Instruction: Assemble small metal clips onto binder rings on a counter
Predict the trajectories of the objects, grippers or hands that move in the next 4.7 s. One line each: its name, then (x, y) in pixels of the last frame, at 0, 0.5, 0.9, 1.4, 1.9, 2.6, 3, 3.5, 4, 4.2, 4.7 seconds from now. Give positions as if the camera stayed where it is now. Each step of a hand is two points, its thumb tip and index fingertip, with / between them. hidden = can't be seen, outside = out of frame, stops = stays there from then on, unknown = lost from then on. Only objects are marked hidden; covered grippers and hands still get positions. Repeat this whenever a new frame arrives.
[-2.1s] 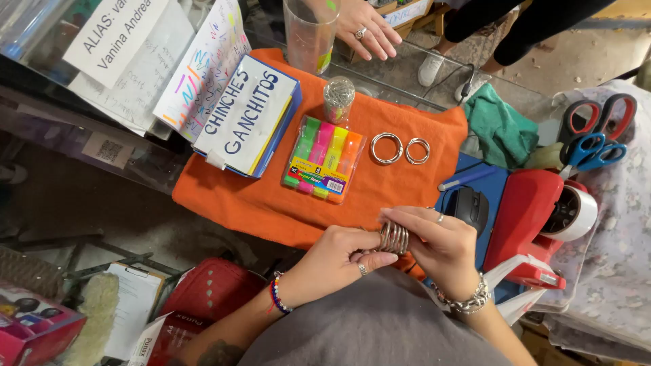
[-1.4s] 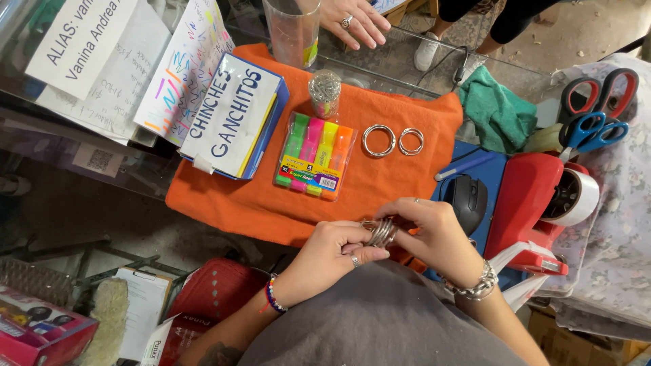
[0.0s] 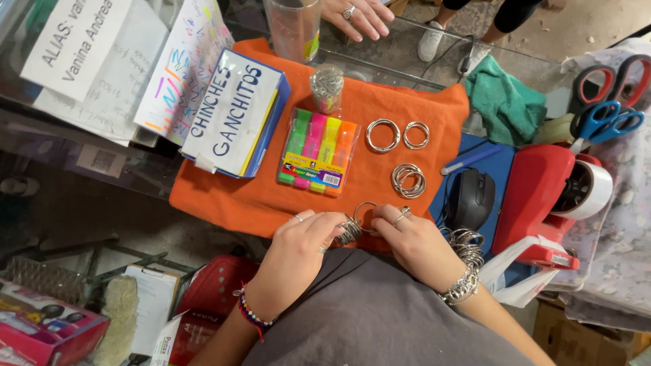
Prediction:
bunch of silver binder rings on a holder ring: (348, 231) (344, 212) (369, 224) (365, 230) (374, 238) (347, 210) (338, 242) (330, 249) (355, 232) (371, 240) (379, 235)
silver binder ring: (368, 217) (406, 231) (397, 241) (388, 254) (404, 260) (418, 198) (386, 131) (384, 134) (382, 143) stops
left hand: (337, 232)/(346, 224) (363, 230)/(340, 238) (376, 233)/(347, 250) (380, 252)/(380, 262) (384, 265)/(387, 276) (364, 248)/(334, 253) (360, 242)/(343, 261) (358, 241)/(337, 259) (338, 232)/(338, 256) (348, 232)/(351, 254) (358, 228)/(364, 249)
right hand: (382, 231)/(374, 226) (414, 254)/(413, 241) (403, 247)/(403, 252) (400, 268)/(404, 254) (402, 280)/(424, 269) (432, 193)/(437, 198) (389, 118)/(393, 117) (390, 125)/(390, 127) (380, 225)/(357, 199) (377, 266)/(366, 208) (379, 259)/(386, 227)

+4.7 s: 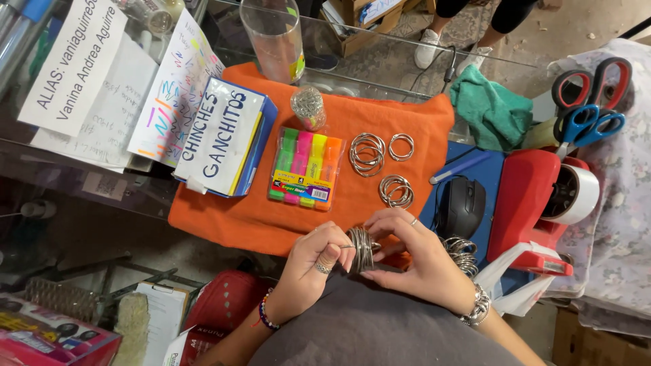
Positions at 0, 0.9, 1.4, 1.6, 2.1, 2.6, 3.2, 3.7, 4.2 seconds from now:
bunch of silver binder rings on a holder ring: (361, 250) (359, 250) (345, 251) (343, 245) (358, 246) (354, 241) (362, 245) (348, 246) (338, 248)
silver binder ring: hidden (382, 161) (365, 156) (365, 156) (365, 156) hidden hidden hidden hidden
silver binder ring: hidden hidden hidden hidden (370, 245) (382, 237) (390, 181) (361, 157) hidden
left hand: (335, 245)/(346, 265) (353, 250)/(351, 275) (341, 249)/(339, 274) (327, 246)/(331, 269) (332, 250)/(336, 271) (331, 241)/(337, 265) (354, 249)/(350, 273) (316, 245)/(327, 266) (314, 244)/(306, 264)
right hand: (364, 273)/(369, 241) (377, 181)/(384, 141) (374, 183)/(375, 153) (377, 250)/(364, 211) (361, 275)/(364, 229) (372, 261)/(384, 223) (380, 201)/(392, 161) (369, 200)/(369, 173) (344, 274)/(348, 239)

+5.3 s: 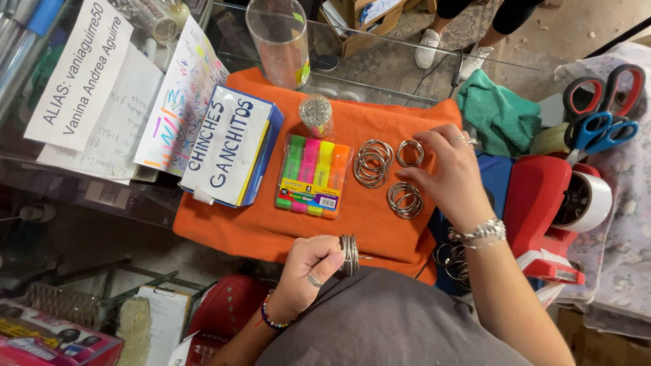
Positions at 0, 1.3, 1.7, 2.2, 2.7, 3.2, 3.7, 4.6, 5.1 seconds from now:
bunch of silver binder rings on a holder ring: (349, 255) (352, 252) (359, 254) (352, 260) (350, 262) (351, 255) (353, 255) (320, 252) (341, 258)
small silver binder ring: hidden (367, 254) (380, 254) (413, 156) stops
large silver binder ring: hidden hidden hidden hidden hidden (358, 256) (372, 258) (358, 221) (358, 221)
left hand: (342, 252)/(327, 271) (326, 246)/(315, 269) (351, 254)/(333, 273) (351, 259)/(335, 276) (334, 256)/(319, 275) (327, 249)/(317, 272) (343, 250)/(328, 270) (302, 253)/(288, 274) (326, 253)/(310, 274)
right hand: (399, 171)/(415, 138) (370, 273)/(369, 270) (390, 268)/(386, 267) (424, 160)/(417, 165) (379, 271)/(372, 224) (349, 283)/(353, 236) (362, 284)/(367, 230) (416, 343)/(390, 351) (516, 363)/outside

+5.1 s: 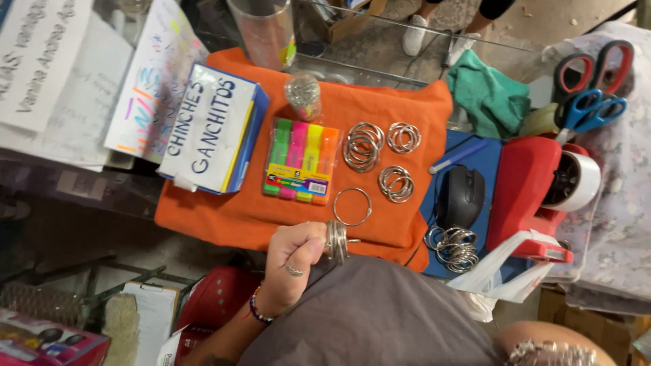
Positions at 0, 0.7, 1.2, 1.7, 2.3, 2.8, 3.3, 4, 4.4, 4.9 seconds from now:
bunch of silver binder rings on a holder ring: (337, 242) (317, 239) (317, 238) (332, 243) (347, 248) (345, 240) (344, 235) (350, 234) (358, 248) (362, 247)
large silver binder ring: hidden hidden hidden hidden (355, 248) (362, 237) (377, 233) (381, 233) stops
left hand: (322, 238)/(305, 259) (307, 235)/(291, 261) (309, 230)/(289, 256) (312, 236)/(300, 262) (322, 241)/(306, 264) (342, 247)/(328, 265) (359, 250)/(320, 257) (363, 252)/(357, 252) (352, 255)/(349, 257) (350, 249)/(343, 260)
right hand: (519, 338)/(546, 352) (375, 132)/(367, 130) (386, 122)/(380, 125) (335, 272)/(331, 221) (341, 279)/(346, 225) (352, 266)/(359, 213) (369, 250)/(375, 215) (365, 251)/(384, 223) (367, 260)/(385, 221) (367, 257)/(388, 223)

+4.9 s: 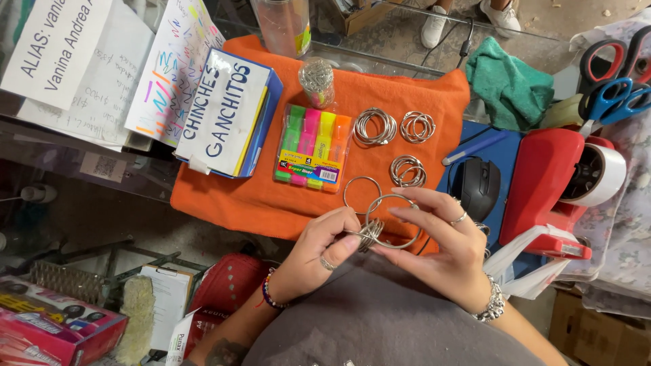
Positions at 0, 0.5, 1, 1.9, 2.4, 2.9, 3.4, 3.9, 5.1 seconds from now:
bunch of silver binder rings on a holder ring: (369, 235) (360, 243) (368, 261) (344, 251) (334, 250) (346, 254) (351, 258) (318, 250) (352, 233)
large silver binder ring: (394, 221) (384, 240) (385, 242) (374, 234) (379, 212) (377, 232) (377, 230) (380, 205) (362, 197)
left hand: (357, 236)/(350, 247) (371, 233)/(377, 228) (378, 249)/(371, 255) (339, 229)/(353, 218) (361, 227)/(361, 213) (383, 258)/(370, 194) (389, 253)/(375, 207) (325, 234)/(332, 203) (360, 200)/(353, 193)
right hand: (374, 246)/(396, 212) (389, 239)/(406, 250) (395, 235)/(415, 254) (391, 235)/(389, 238) (390, 241)/(387, 253) (391, 262)/(381, 266) (393, 258)/(381, 266) (366, 228)/(385, 217) (359, 263)/(370, 228)

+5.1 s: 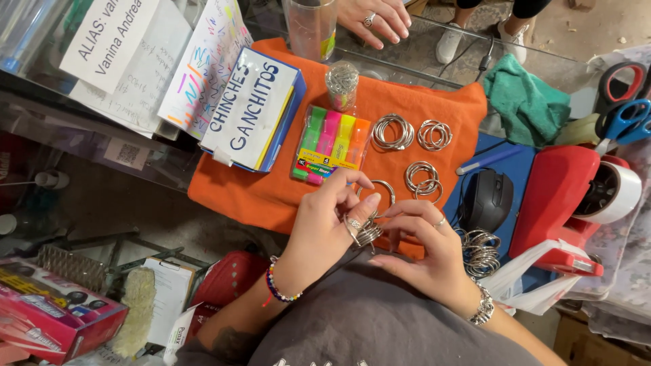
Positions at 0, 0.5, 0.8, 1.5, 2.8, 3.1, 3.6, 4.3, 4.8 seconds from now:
bunch of silver binder rings on a holder ring: (366, 230) (387, 222) (397, 226) (384, 226) (342, 201) (332, 217) (329, 216) (358, 221) (374, 226)
medium silver binder ring: (428, 192) (428, 192) (428, 192) (428, 192) (428, 192) (428, 192) (423, 192) (422, 177) (424, 176)
silver binder ring: hidden hidden hidden (400, 236) (411, 142) (392, 132) stops
left hand: (377, 198)/(370, 191) (376, 210)/(387, 210) (386, 221)/(389, 227) (367, 225)/(374, 234) (319, 214)/(329, 222) (310, 223)/(319, 235) (310, 225)/(321, 234) (344, 229)/(351, 237) (353, 233)/(359, 242)
right hand: (371, 260)/(384, 227) (409, 231)/(406, 229) (424, 220)/(420, 223) (382, 261)/(395, 213) (400, 165)/(418, 115) (382, 154)/(391, 109) (425, 188)/(445, 165) (433, 175)/(436, 175) (373, 259)/(376, 205)

